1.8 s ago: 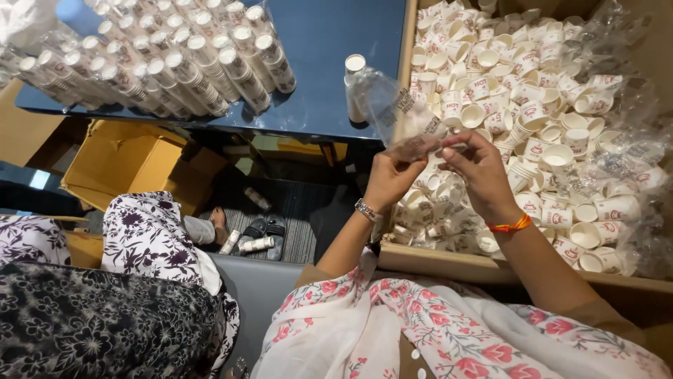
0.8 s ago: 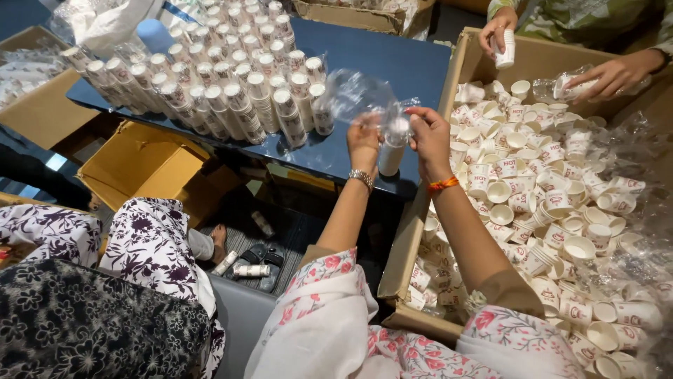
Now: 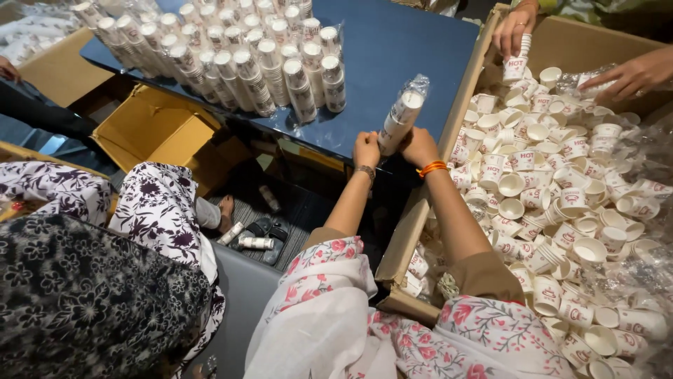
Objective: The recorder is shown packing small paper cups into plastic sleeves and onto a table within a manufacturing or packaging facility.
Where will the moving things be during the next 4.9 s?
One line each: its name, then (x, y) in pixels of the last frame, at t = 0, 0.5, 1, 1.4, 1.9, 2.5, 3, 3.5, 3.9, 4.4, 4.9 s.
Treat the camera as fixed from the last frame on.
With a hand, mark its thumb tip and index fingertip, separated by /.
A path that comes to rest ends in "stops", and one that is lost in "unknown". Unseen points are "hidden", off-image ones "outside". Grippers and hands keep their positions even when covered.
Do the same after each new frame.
clear plastic sleeve: (403, 116) (409, 190) (392, 192) (390, 181) (380, 169) (321, 108) stops
tall stack of paper cups: (400, 121) (406, 186) (393, 191) (391, 179) (381, 168) (321, 108) stops
left hand: (375, 129)/(374, 134) (377, 133)/(380, 138) (388, 148)/(385, 153) (373, 143)/(367, 131) (381, 169)/(374, 145) (338, 129)/(302, 127) (387, 159)/(369, 134) (497, 284)/(501, 260) (470, 254)/(469, 239) (501, 256)/(502, 243) (494, 245)/(519, 219)
right hand: (397, 139)/(401, 135) (386, 136)/(384, 137) (384, 146)/(388, 141) (385, 144)/(385, 138) (391, 143)/(389, 136) (379, 163)/(380, 154) (403, 207)/(397, 192) (491, 288)/(490, 273) (486, 289)/(488, 253) (487, 288)/(490, 271) (502, 266)/(508, 230)

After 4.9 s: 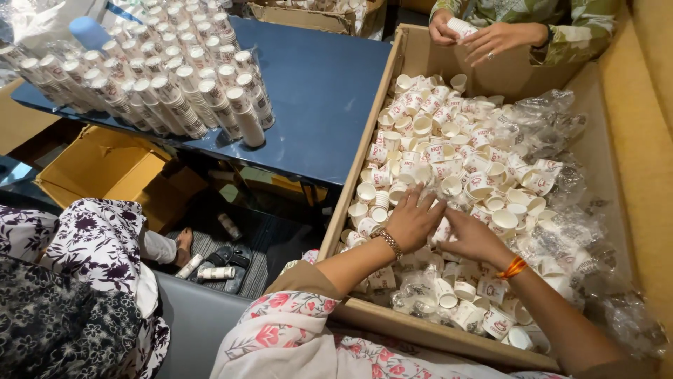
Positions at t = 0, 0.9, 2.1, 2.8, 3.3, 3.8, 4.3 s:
stack of nested paper cups: (441, 228) (444, 220) (433, 220) (433, 217) (446, 217) (438, 207) (450, 220)
left hand: (428, 229)/(444, 202) (446, 238)/(441, 185) (447, 230)/(432, 211) (434, 227)/(431, 194) (446, 233)/(450, 198) (440, 211)/(430, 200) (465, 237)/(463, 198)
right hand: (439, 248)/(440, 215) (446, 215)/(446, 204) (468, 229)/(480, 202) (473, 221)/(472, 201) (453, 211)/(456, 202) (443, 217)/(448, 206) (459, 217)/(458, 215)

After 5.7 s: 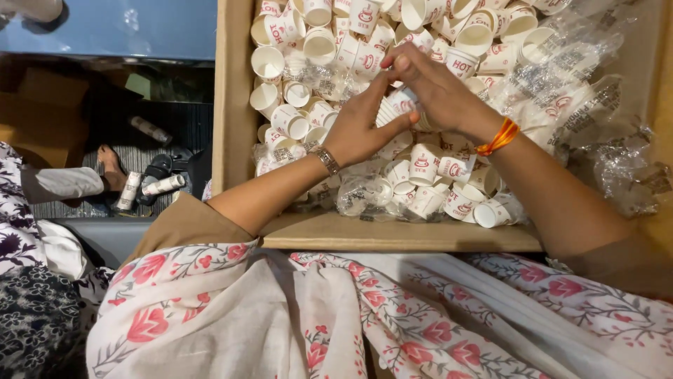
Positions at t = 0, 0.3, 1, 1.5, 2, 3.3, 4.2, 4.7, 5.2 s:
stack of nested paper cups: (394, 108) (387, 100) (393, 119) (395, 90) (403, 90) (376, 76) (396, 95) (398, 78) (381, 71)
left hand: (412, 120)/(398, 77) (408, 113)/(394, 69) (417, 134)/(398, 60) (412, 101)/(400, 62) (414, 104)/(398, 50) (401, 81)/(378, 55) (406, 112)/(393, 69) (413, 92)/(396, 51) (392, 87)/(372, 43)
right hand: (405, 56)/(388, 69) (403, 86)/(400, 68) (392, 103)/(390, 89) (413, 45)/(418, 59) (454, 11)/(424, 29) (408, 114)/(406, 83) (403, 105)/(404, 69) (432, 40)/(425, 42) (399, 44)/(425, 18)

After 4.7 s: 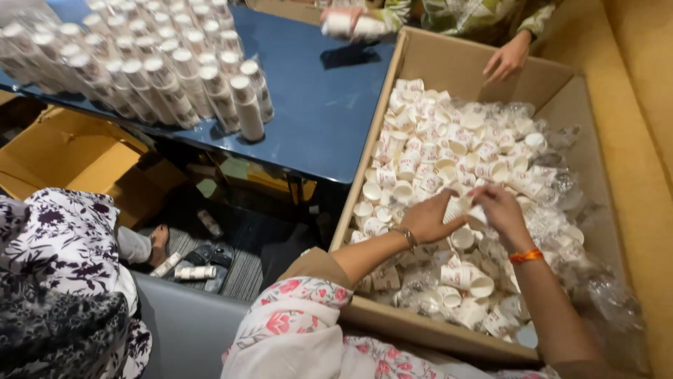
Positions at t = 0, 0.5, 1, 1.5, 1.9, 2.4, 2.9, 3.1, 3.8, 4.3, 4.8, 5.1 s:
stack of nested paper cups: (455, 210) (444, 203) (450, 218) (447, 221) (447, 215) (450, 200) (449, 214) (447, 220) (452, 209) (458, 200) stops
white paper cup with red print: hidden hidden hidden hidden hidden (488, 208) (482, 228) (470, 234) (495, 225) hidden hidden hidden
left hand: (467, 219)/(455, 194) (455, 212)/(442, 185) (457, 237)/(457, 200) (450, 238)/(453, 207) (446, 229)/(444, 200) (445, 217)/(445, 178) (445, 232)/(466, 196) (444, 233)/(458, 202) (454, 228)/(453, 187) (459, 221)/(455, 180) (456, 221)/(454, 175) (456, 221)/(457, 175)
right hand: (477, 194)/(471, 195) (458, 190)/(474, 181) (465, 183)/(443, 197) (432, 252)/(434, 239) (445, 228)/(451, 203) (490, 212)/(476, 205) (482, 234)/(464, 225) (475, 240)/(455, 233) (496, 198)/(471, 192) (480, 187)/(481, 173) (473, 193)/(471, 181) (479, 186)/(475, 189)

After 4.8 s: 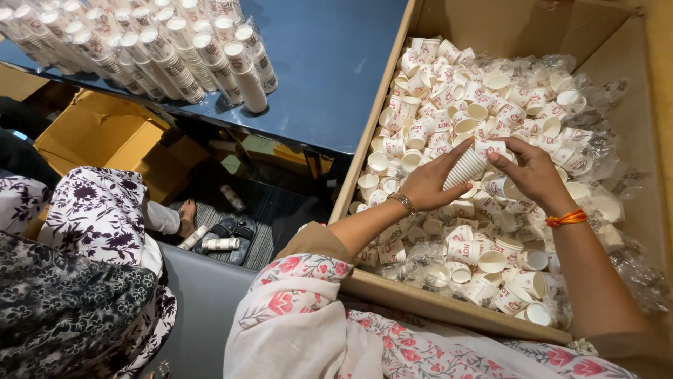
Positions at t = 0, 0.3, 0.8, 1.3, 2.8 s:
right hand: (491, 157)/(490, 144) (499, 149)/(495, 153) (487, 159)/(494, 125) (481, 164)/(503, 117) (524, 140)/(537, 135)

